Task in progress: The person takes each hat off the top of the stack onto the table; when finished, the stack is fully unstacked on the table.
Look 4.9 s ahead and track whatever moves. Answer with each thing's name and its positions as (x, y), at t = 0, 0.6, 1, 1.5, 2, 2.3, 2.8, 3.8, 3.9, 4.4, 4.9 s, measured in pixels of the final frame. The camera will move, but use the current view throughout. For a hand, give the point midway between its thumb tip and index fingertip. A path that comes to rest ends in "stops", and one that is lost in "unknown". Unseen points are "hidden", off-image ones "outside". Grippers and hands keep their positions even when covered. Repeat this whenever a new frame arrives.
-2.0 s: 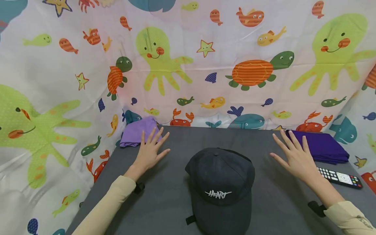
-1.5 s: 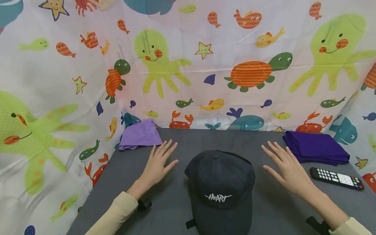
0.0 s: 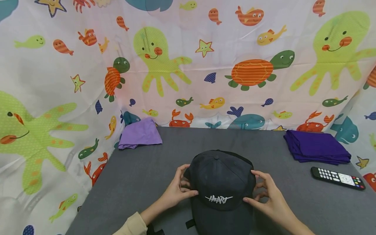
dark gray cap with white HEART logo: (222, 193) (220, 190) (215, 182) (209, 168) (200, 155) (191, 149) (178, 144) (173, 131) (173, 129) (175, 136) (178, 142)
left hand: (195, 176) (193, 173) (188, 163) (182, 151) (174, 141) (167, 137) (158, 133) (156, 122) (156, 121) (160, 128) (164, 133)
right hand: (249, 184) (248, 180) (244, 169) (239, 155) (227, 142) (218, 136) (205, 133) (195, 121) (195, 120) (198, 129) (197, 132)

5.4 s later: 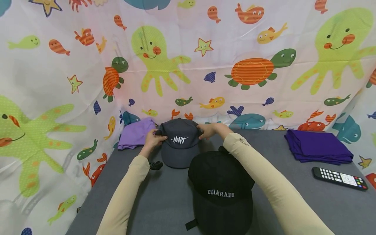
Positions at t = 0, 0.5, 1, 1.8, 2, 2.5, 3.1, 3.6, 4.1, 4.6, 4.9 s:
left hand: (166, 133) (166, 130) (161, 130) (167, 134) (170, 137) (179, 146) (189, 159) (193, 168) (194, 172) (196, 177) (196, 178)
right hand: (199, 131) (198, 133) (202, 129) (213, 130) (218, 132) (227, 142) (240, 152) (249, 167) (248, 180) (247, 182) (247, 183)

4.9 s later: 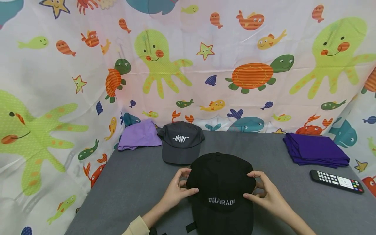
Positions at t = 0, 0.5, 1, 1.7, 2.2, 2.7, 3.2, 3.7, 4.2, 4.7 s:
black cap with COLORADO lettering: (222, 195) (222, 194) (223, 190) (224, 175) (223, 162) (223, 147) (222, 134) (221, 129) (222, 131) (224, 136)
left hand: (197, 178) (197, 177) (196, 173) (196, 158) (198, 146) (200, 134) (200, 125) (203, 120) (204, 124) (207, 130)
right hand: (247, 184) (248, 182) (249, 176) (250, 161) (251, 149) (249, 136) (245, 127) (242, 122) (240, 125) (242, 132)

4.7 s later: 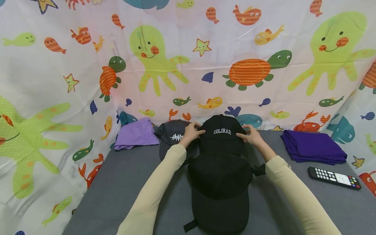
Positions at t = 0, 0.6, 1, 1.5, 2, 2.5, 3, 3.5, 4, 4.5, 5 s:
left hand: (204, 128) (205, 129) (205, 130) (203, 130) (196, 131) (193, 137) (192, 145) (189, 158) (188, 169) (192, 175) (193, 177)
right hand: (240, 130) (240, 132) (240, 134) (241, 135) (245, 137) (245, 140) (243, 145) (244, 151) (248, 160) (247, 171) (244, 176)

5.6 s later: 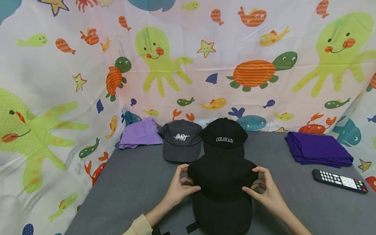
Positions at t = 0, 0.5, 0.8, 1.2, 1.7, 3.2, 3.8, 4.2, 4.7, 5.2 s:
plain black cap: (222, 192) (224, 190) (226, 188) (228, 184) (232, 178) (266, 160) (277, 160) (283, 161) (282, 160) (275, 155)
left hand: (197, 176) (198, 172) (200, 169) (202, 165) (205, 157) (237, 151) (252, 165) (262, 175) (268, 176) (265, 172)
right hand: (249, 177) (253, 177) (254, 176) (256, 172) (262, 166) (296, 151) (307, 151) (312, 154) (310, 153) (300, 145)

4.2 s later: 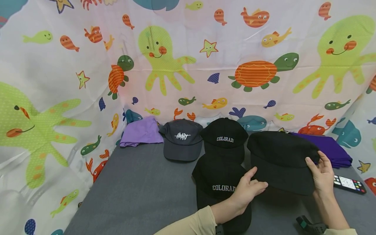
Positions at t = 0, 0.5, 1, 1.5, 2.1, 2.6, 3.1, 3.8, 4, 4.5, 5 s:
plain black cap: (283, 161) (283, 160) (275, 155) (271, 153) (270, 151) stops
left hand: (262, 174) (268, 175) (265, 172) (266, 172) (265, 168) (265, 166) (265, 166) (267, 168) (269, 170) (269, 175) (263, 184)
right hand: (312, 154) (310, 154) (300, 146) (293, 143) (288, 147) (284, 149) (283, 148) (275, 150) (274, 150) (267, 156) (257, 162)

